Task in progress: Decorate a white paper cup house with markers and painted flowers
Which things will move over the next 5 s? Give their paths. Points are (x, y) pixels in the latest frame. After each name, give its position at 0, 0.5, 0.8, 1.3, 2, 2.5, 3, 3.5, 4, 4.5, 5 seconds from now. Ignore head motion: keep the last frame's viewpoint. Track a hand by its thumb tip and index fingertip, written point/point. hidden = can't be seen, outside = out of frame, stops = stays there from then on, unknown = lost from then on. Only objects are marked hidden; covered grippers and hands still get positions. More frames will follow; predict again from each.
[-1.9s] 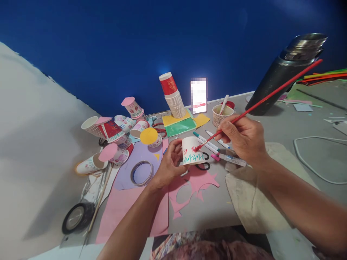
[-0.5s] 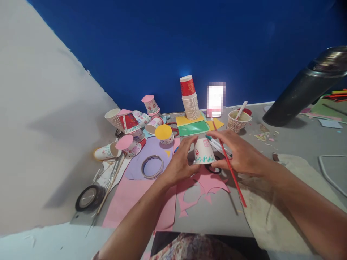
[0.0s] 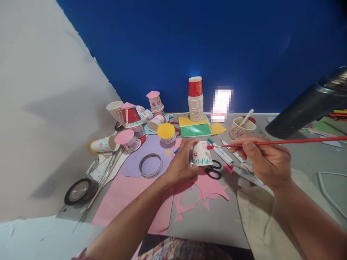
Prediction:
long red paintbrush: (278, 142) (269, 149) (271, 148) (272, 150) (274, 148) (273, 150) (274, 152) (275, 153) (276, 152) (278, 149) (278, 148)
right hand: (242, 143)/(230, 145) (232, 151)/(225, 157) (234, 149)/(226, 155) (232, 151)/(225, 156) (232, 150)/(226, 156) (231, 153)/(225, 159) (229, 153)/(223, 158) (227, 153)/(222, 159) (229, 152)/(223, 156) (232, 149)/(225, 156) (232, 151)/(227, 158)

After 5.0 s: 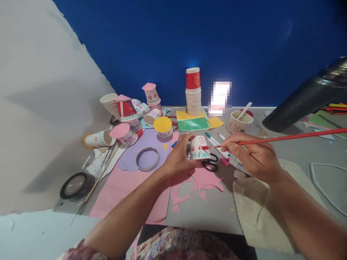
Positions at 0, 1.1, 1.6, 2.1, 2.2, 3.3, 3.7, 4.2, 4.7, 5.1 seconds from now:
long red paintbrush: (274, 139) (284, 136) (281, 136) (282, 138) (282, 137) (283, 151) (282, 150) (284, 149) (286, 145) (286, 143)
left hand: (207, 164)/(199, 139) (204, 162)/(198, 136) (200, 161)/(197, 136) (201, 161)/(197, 136) (201, 162)/(197, 136) (204, 163)/(197, 135) (204, 163)/(197, 136) (205, 163)/(197, 137) (203, 162)/(197, 136) (202, 162)/(197, 136)

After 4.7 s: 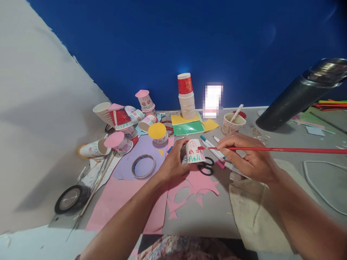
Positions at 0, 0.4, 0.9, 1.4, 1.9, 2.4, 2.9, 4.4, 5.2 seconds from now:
white paper cup with drawn grass and flowers: (195, 151) (194, 151) (195, 152) (195, 152) (195, 151) (195, 152) (194, 151) (186, 142) (184, 142)
long red paintbrush: (273, 149) (273, 147) (273, 152) (274, 151) (274, 148) (284, 145) (289, 153) (265, 149) (255, 151)
left hand: (198, 167)/(192, 141) (197, 167)/(191, 141) (196, 167)/(192, 142) (196, 167)/(191, 141) (198, 167)/(191, 141) (197, 166)/(191, 141) (194, 164)/(189, 139) (188, 148)/(175, 133) (186, 148)/(175, 133)
right hand: (221, 148)/(220, 154) (222, 148)/(221, 154) (220, 150)/(218, 154) (221, 150)/(219, 155) (222, 148)/(221, 153) (222, 147)/(221, 152) (226, 140)/(221, 144) (255, 133)/(244, 131) (228, 103)/(223, 82)

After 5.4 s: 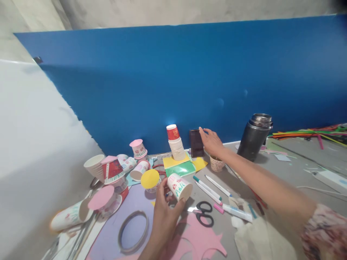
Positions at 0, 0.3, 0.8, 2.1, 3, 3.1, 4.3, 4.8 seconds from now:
white paper cup with drawn grass and flowers: (179, 187) (179, 187) (180, 186) (187, 190) (183, 188) (184, 188) (193, 197) (193, 197)
white marker with teal end: (208, 188) (208, 188) (208, 188) (208, 188) (208, 185) (208, 186) (211, 207) (225, 179)
white and teal marker cap: hidden hidden hidden hidden hidden hidden (197, 204) (192, 213)
left hand: (182, 196)/(169, 179) (182, 194)/(170, 179) (182, 197)/(171, 179) (188, 202)/(178, 179) (185, 200)/(174, 179) (185, 200)/(174, 179) (193, 206)/(186, 209) (181, 202)/(186, 186)
right hand: (207, 142)/(199, 128) (204, 140)/(198, 128) (213, 182)/(213, 186) (214, 190)/(214, 190) (214, 189)/(216, 191) (215, 190)/(217, 191) (213, 200)/(218, 203) (221, 181)/(211, 173)

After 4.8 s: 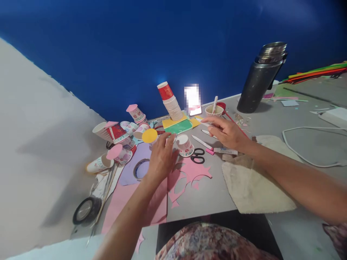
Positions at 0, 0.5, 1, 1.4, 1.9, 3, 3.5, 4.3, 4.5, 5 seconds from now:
white paper cup with drawn grass and flowers: (185, 145) (183, 141) (176, 143) (173, 145) (176, 148) stops
white marker with teal end: (210, 124) (208, 126) (193, 110) (191, 123) (183, 135) (183, 135) (184, 135) (183, 136) (182, 136) (180, 138)
white and teal marker cap: (183, 155) (178, 161) (174, 166) hidden hidden hidden hidden hidden hidden hidden
left hand: (176, 150)/(178, 138) (185, 149)/(180, 131) (179, 153)/(170, 134) (176, 155)/(167, 136) (183, 160)/(172, 138) stops
right hand: (209, 128)/(200, 123) (205, 129)/(202, 131) (192, 102)/(193, 112) (190, 117)/(195, 126) (184, 137)/(186, 141) (186, 137)/(185, 140) (186, 137)/(185, 140) (185, 138)/(184, 141) (184, 138)/(183, 141) (182, 140)/(182, 144)

